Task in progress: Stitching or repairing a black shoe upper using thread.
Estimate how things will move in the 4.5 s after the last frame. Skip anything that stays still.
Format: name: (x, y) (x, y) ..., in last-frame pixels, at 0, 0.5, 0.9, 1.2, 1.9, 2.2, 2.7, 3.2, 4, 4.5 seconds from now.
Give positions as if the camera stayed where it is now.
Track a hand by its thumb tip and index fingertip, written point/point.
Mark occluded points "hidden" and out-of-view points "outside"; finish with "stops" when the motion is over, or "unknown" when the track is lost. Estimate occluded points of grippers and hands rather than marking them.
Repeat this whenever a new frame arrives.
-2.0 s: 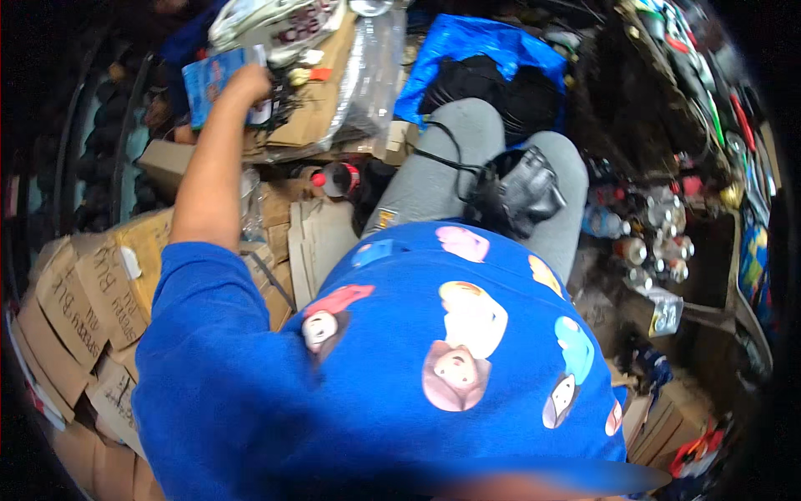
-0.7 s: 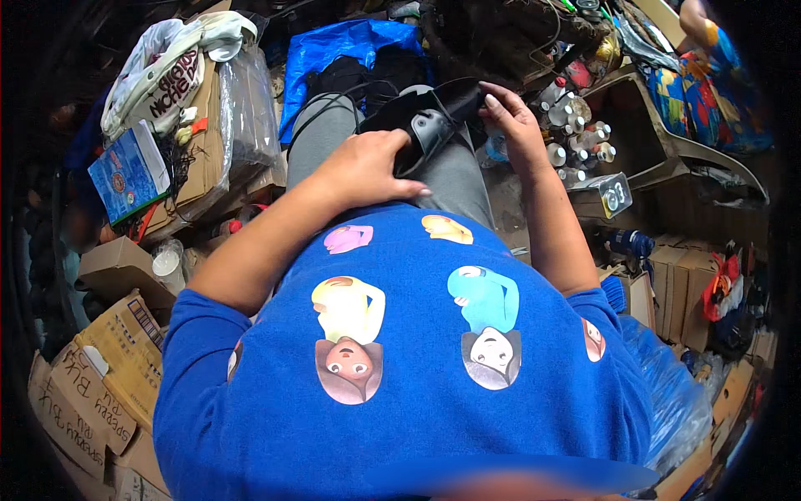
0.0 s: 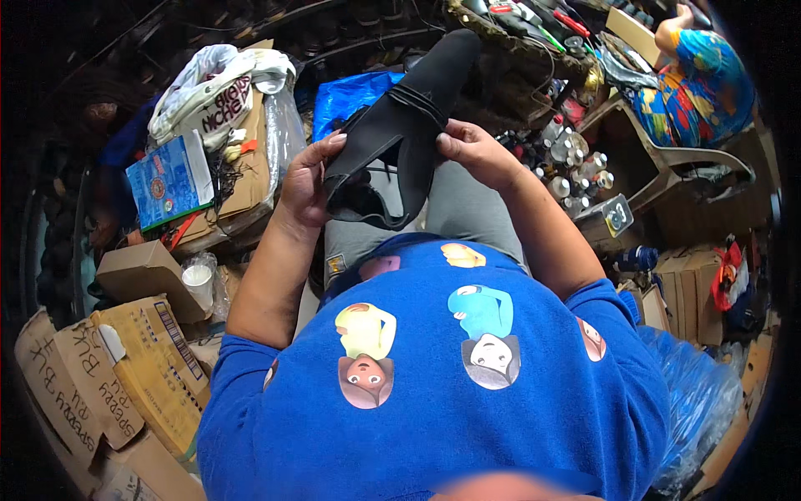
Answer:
black shoe upper: (398, 132) (318, 137) (409, 83) (453, 168) (466, 183) (473, 175) (457, 160) (447, 171) (438, 174) (438, 193)
black shoelace: (417, 104) (501, 145) hidden hidden hidden hidden hidden hidden hidden (462, 171)
left hand: (338, 138)/(364, 131) (297, 181)/(299, 159) (402, 140)/(390, 126) (451, 230)/(451, 215) (460, 129)/(450, 126) (456, 130)/(445, 109) (430, 206)/(434, 147) (442, 222)/(430, 162) (438, 223)/(424, 165) (439, 169)/(445, 162)
right hand: (435, 138)/(424, 141) (611, 80)/(597, 74) (703, 154)/(697, 149) (627, 197)/(627, 189) (492, 149)/(494, 137) (488, 152)/(482, 151) (451, 143)/(475, 155) (443, 157)/(464, 162) (435, 157)/(456, 158) (461, 153)/(460, 155)

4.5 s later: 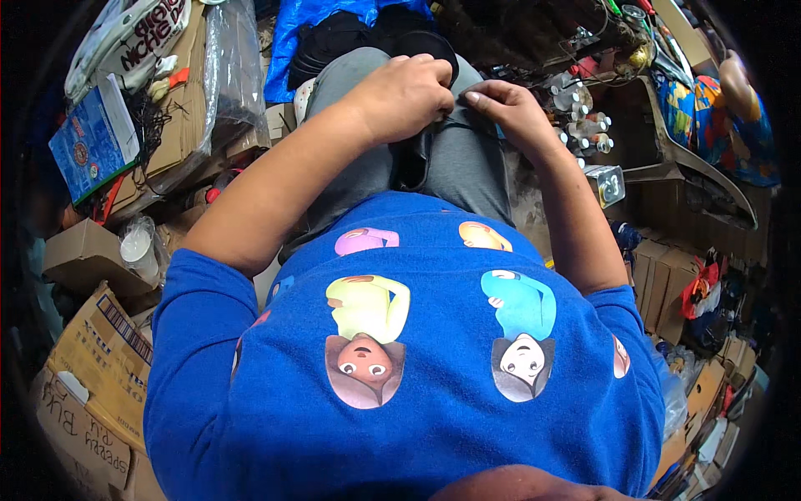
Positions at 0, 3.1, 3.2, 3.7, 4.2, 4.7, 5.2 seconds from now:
black shoe upper: (425, 132) (422, 114) (422, 114) (416, 108) (413, 116) stops
black shoelace: (461, 110) (485, 158) (466, 139) (444, 114) (430, 113) stops
right hand: (469, 93)/(465, 93) (677, 196)/(677, 177) (599, 135)/(596, 117) (463, 121)/(457, 112) (455, 118)/(447, 109) stops

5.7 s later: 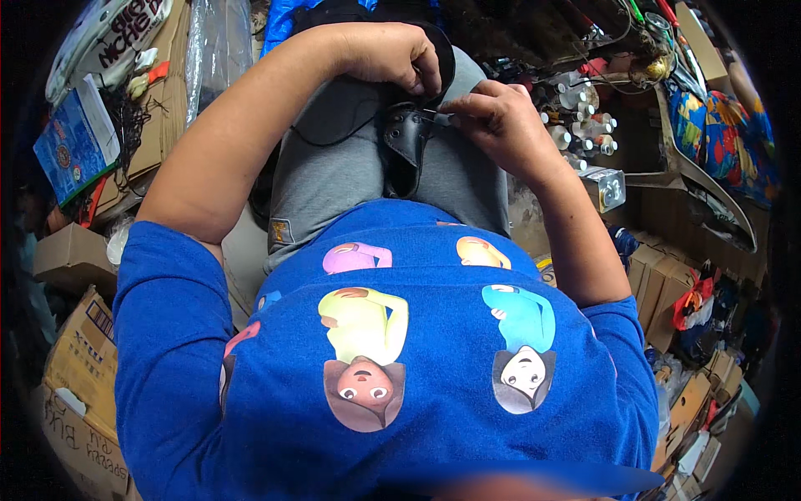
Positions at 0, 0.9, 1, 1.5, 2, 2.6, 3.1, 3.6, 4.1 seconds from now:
black shoelace: (429, 111) (430, 103) (431, 103) (428, 112) (427, 118) (428, 120) (430, 119) (428, 117) (402, 108)
left hand: (414, 96)/(434, 93) (423, 85)/(443, 89) (425, 86)/(443, 89) (403, 126)/(396, 101) (394, 136)/(404, 123) (402, 136)/(408, 123) (401, 135)/(407, 122) (402, 134)/(407, 126) (364, 122)/(354, 107)
right hand: (467, 125)/(449, 112) (463, 113)/(451, 105) (459, 106)/(447, 100) (465, 123)/(444, 108) (472, 125)/(442, 111) (466, 120)/(449, 112) (465, 124)/(452, 112) (464, 121)/(454, 111) (463, 134)/(448, 117)

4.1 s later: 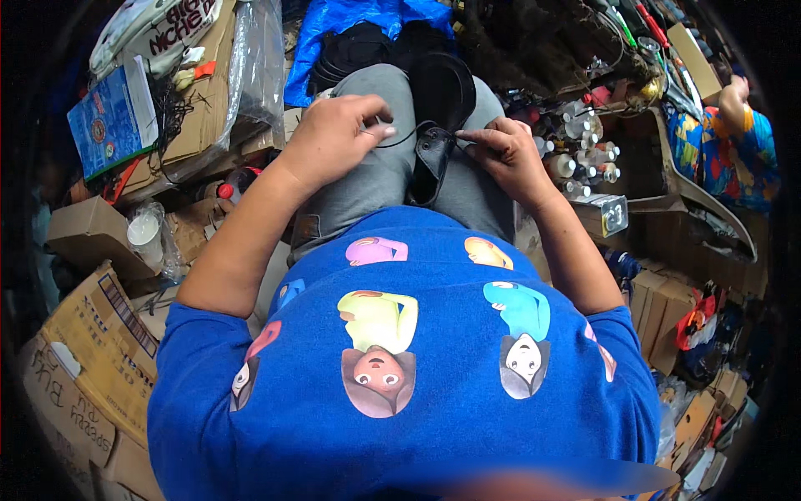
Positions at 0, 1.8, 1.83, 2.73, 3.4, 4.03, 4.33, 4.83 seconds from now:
black shoelace: (423, 127) (446, 133) (446, 133) (445, 137) (442, 133) (437, 131) (447, 130) (465, 130)
left hand: (389, 136)/(381, 123) (417, 122)/(432, 120) (420, 121)/(434, 117) (404, 128)/(420, 121) (400, 131)/(418, 121) (407, 121)/(412, 115) (396, 125)/(398, 114) (410, 120)/(419, 119)
right hand: (475, 152)/(462, 137) (472, 142)/(454, 129) (472, 141)/(454, 128) (466, 147)/(455, 125) (460, 151)/(456, 128) (456, 136)/(468, 130) (479, 150)/(485, 139) (504, 109)/(509, 103)

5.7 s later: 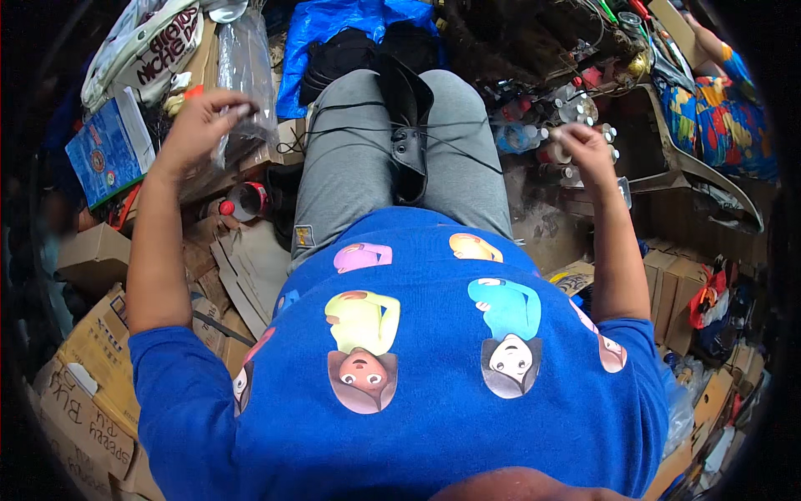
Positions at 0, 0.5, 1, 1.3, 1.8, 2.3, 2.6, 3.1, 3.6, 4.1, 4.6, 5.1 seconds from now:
black shoelace: (428, 130) (435, 160) (452, 191) (441, 148) (446, 139) (448, 133) (452, 132) (470, 129) (454, 126) (439, 128) (428, 126) (421, 120)
left hand: (245, 110)/(253, 101) (293, 123)/(288, 114) (58, 116)/(56, 100) (380, 135)/(405, 106) (370, 114)/(385, 79) (375, 127)/(390, 106) (353, 123)/(352, 117) (423, 122)/(425, 100) (429, 128)/(431, 119) (427, 122)/(428, 119) (413, 127)/(434, 123) (416, 104)/(438, 95)
right hand: (554, 132)/(552, 132) (515, 151)/(505, 146) (616, 206)/(620, 187) (452, 144)/(449, 129) (477, 131)/(488, 142) (473, 130)/(486, 142) (474, 132)/(488, 143) (494, 123)/(489, 110) (468, 131)/(460, 120) (455, 142)/(445, 131) (461, 137)/(444, 133) (444, 129)/(446, 134)

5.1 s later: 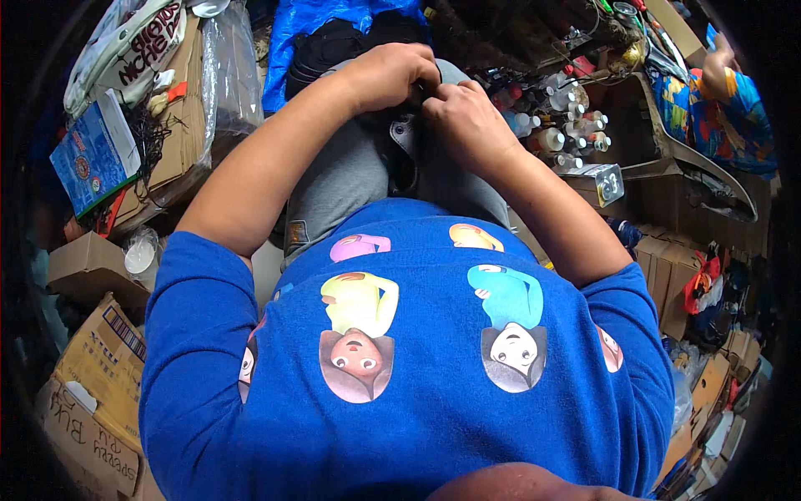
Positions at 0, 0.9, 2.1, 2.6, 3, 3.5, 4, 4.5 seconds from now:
black shoe upper: (405, 123) (404, 118) (418, 105) (439, 113) (419, 116) stops
black shoelace: (418, 110) (410, 123) (309, 143) (309, 143) (309, 143) (444, 126) (435, 116) (426, 117)
left hand: (408, 94)/(431, 85) (274, 51)/(301, 57) (409, 161)/(393, 117) (422, 171)/(424, 137) (418, 131)/(417, 108) (445, 112)/(447, 95) (422, 104)/(440, 93) (415, 106)/(440, 94)
right hand: (437, 119)/(439, 123) (541, 64)/(519, 70) (435, 89)/(442, 63) (453, 120)/(459, 108) (434, 100)/(454, 94) (462, 145)/(476, 146) (468, 136)/(459, 124) (470, 132)/(460, 120)

